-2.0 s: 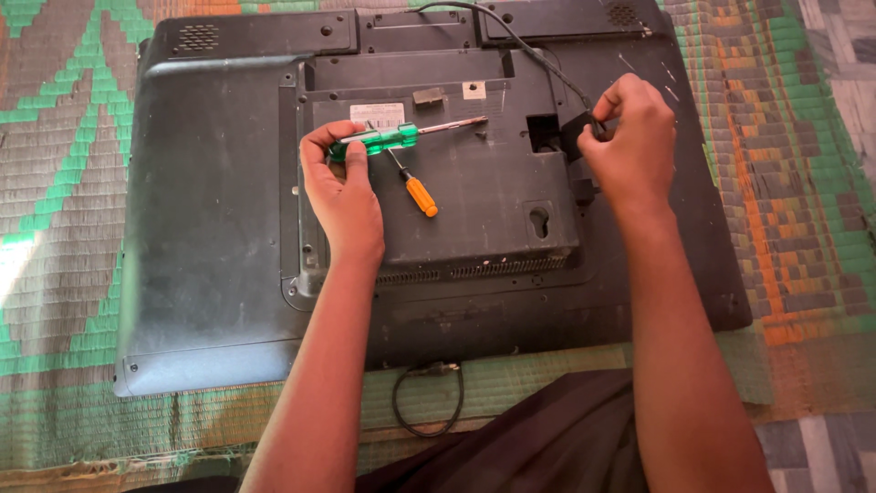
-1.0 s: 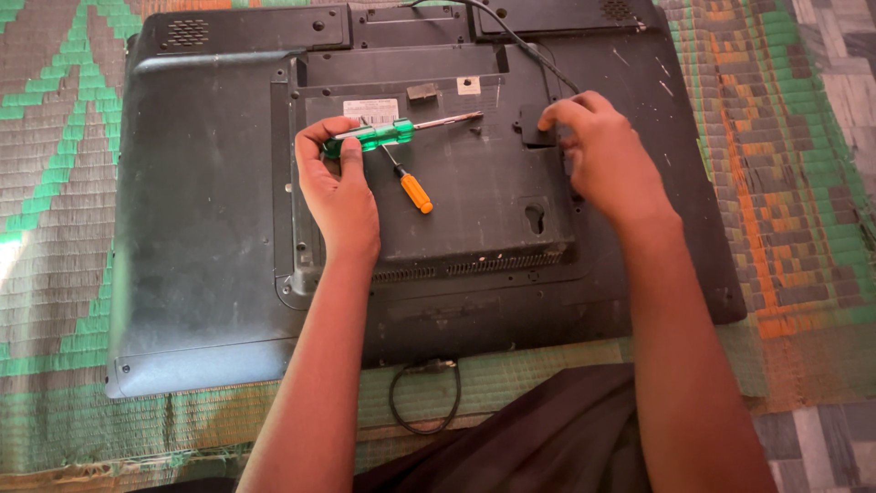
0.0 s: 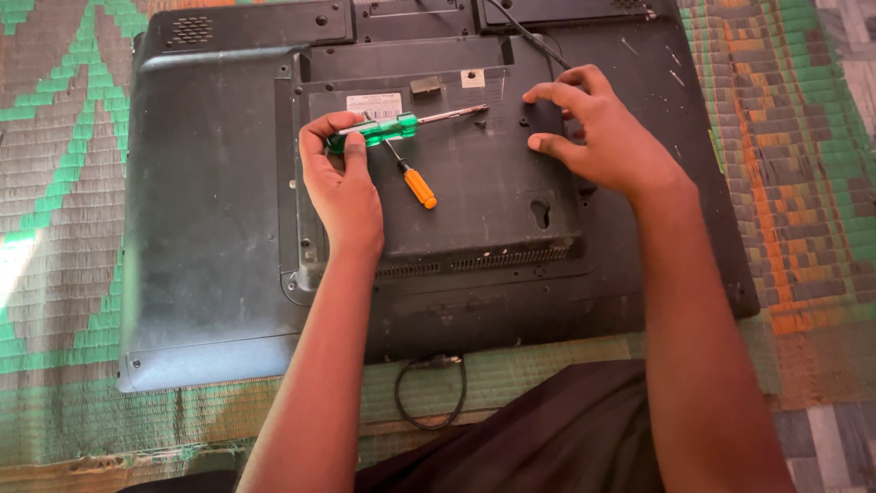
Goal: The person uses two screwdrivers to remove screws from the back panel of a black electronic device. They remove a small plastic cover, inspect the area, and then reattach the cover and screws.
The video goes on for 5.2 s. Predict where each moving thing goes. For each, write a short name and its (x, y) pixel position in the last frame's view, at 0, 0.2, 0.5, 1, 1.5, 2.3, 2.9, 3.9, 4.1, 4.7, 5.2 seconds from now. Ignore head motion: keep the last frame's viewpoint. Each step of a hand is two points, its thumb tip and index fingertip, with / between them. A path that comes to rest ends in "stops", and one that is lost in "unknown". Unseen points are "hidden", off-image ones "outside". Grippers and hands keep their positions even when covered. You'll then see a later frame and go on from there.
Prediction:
right hand: (532, 146)/(529, 100) (529, 138)/(525, 97) (524, 141)/(527, 98) (530, 136)/(532, 94) (530, 139)/(532, 99) (547, 121)/(526, 97) (538, 140)/(540, 96) (601, 117)/(544, 95) (534, 109)/(544, 94) (531, 115)/(551, 93) (539, 106)/(553, 83)

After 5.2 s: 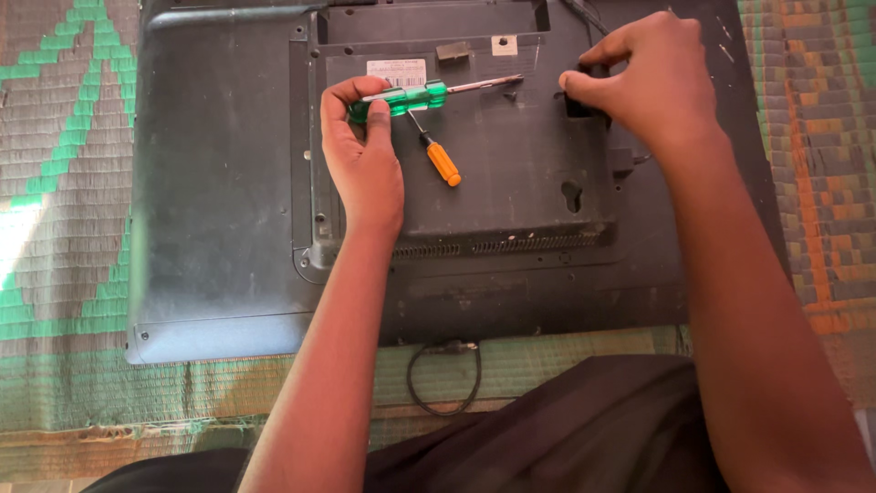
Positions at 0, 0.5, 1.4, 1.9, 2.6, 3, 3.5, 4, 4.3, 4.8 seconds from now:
right hand: (570, 81)/(587, 55) (571, 83)/(588, 60) (565, 93)/(583, 62) (559, 96)/(580, 64) (592, 131)/(586, 65) (596, 118)/(581, 65) (603, 117)/(581, 72) (598, 121)/(587, 66) (596, 124)/(578, 74) (596, 127)/(582, 74)

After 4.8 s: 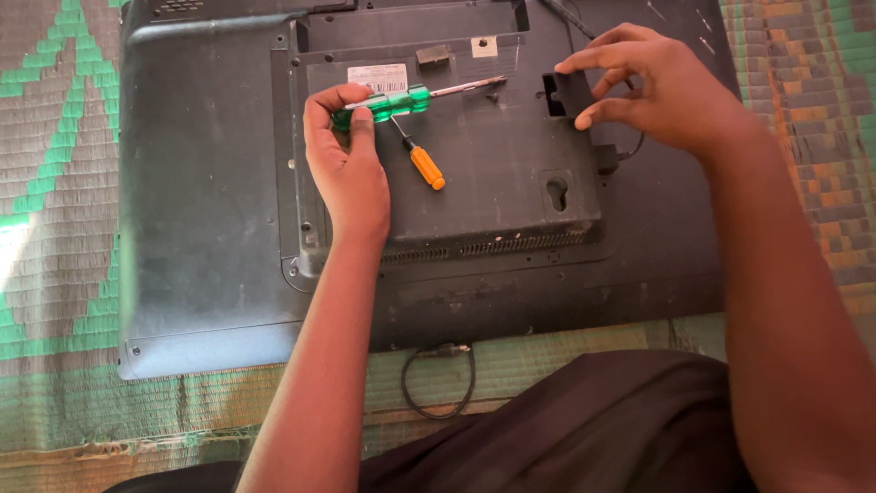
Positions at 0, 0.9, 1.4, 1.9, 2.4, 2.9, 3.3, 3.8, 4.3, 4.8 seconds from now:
small black screw: (493, 97) (493, 97) (493, 97) (493, 97) (493, 97) (493, 97) (493, 97) (493, 97) (524, 70) (543, 93)
right hand: (579, 126)/(563, 74) (585, 118)/(571, 65) (583, 121)/(568, 68) (567, 104)/(554, 67) (563, 103)/(572, 73) (557, 111)/(578, 79) (555, 115)/(591, 65) (535, 87)/(538, 79) (526, 74)/(537, 60) (551, 94)/(550, 79)

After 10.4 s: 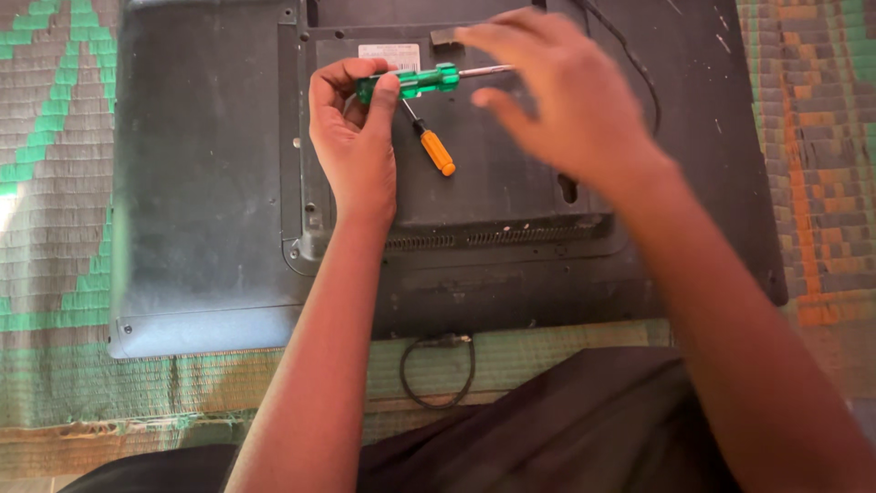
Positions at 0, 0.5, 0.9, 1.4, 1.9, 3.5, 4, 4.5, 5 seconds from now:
green-handled screwdriver: (448, 77) (471, 60) (524, 45) (594, 25) (584, 30) (580, 4) (580, 12) stops
left hand: (390, 80)/(367, 68) (390, 68)/(372, 61) (379, 71)/(388, 79) (387, 75)/(396, 82) (386, 74)/(395, 84) unknown
right hand: (491, 101)/(479, 45) (459, 69)/(445, 39) unknown

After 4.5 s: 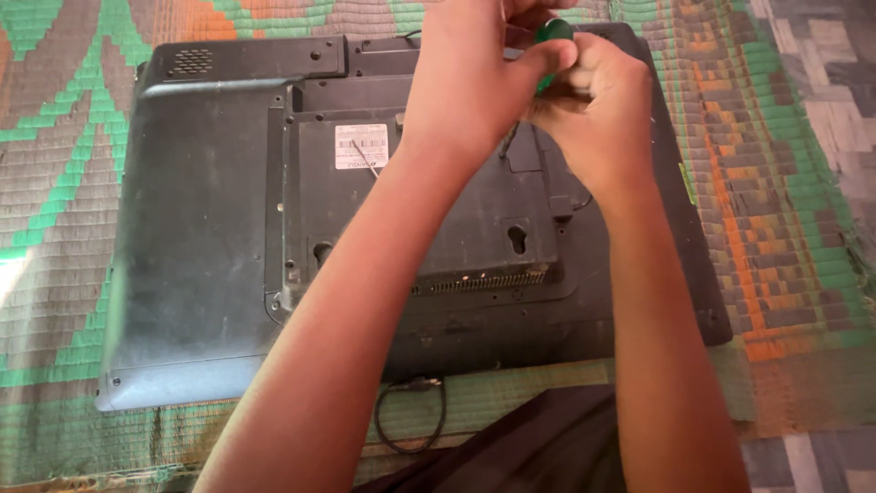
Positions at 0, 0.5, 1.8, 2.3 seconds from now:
left hand: (567, 48)/(547, 16) (582, 56)/(571, 26) (585, 39)/(548, 15) (569, 48)/(556, 34)
right hand: (513, 90)/(534, 62) (496, 86)/(538, 37) (517, 86)/(545, 75) (532, 84)/(541, 69)

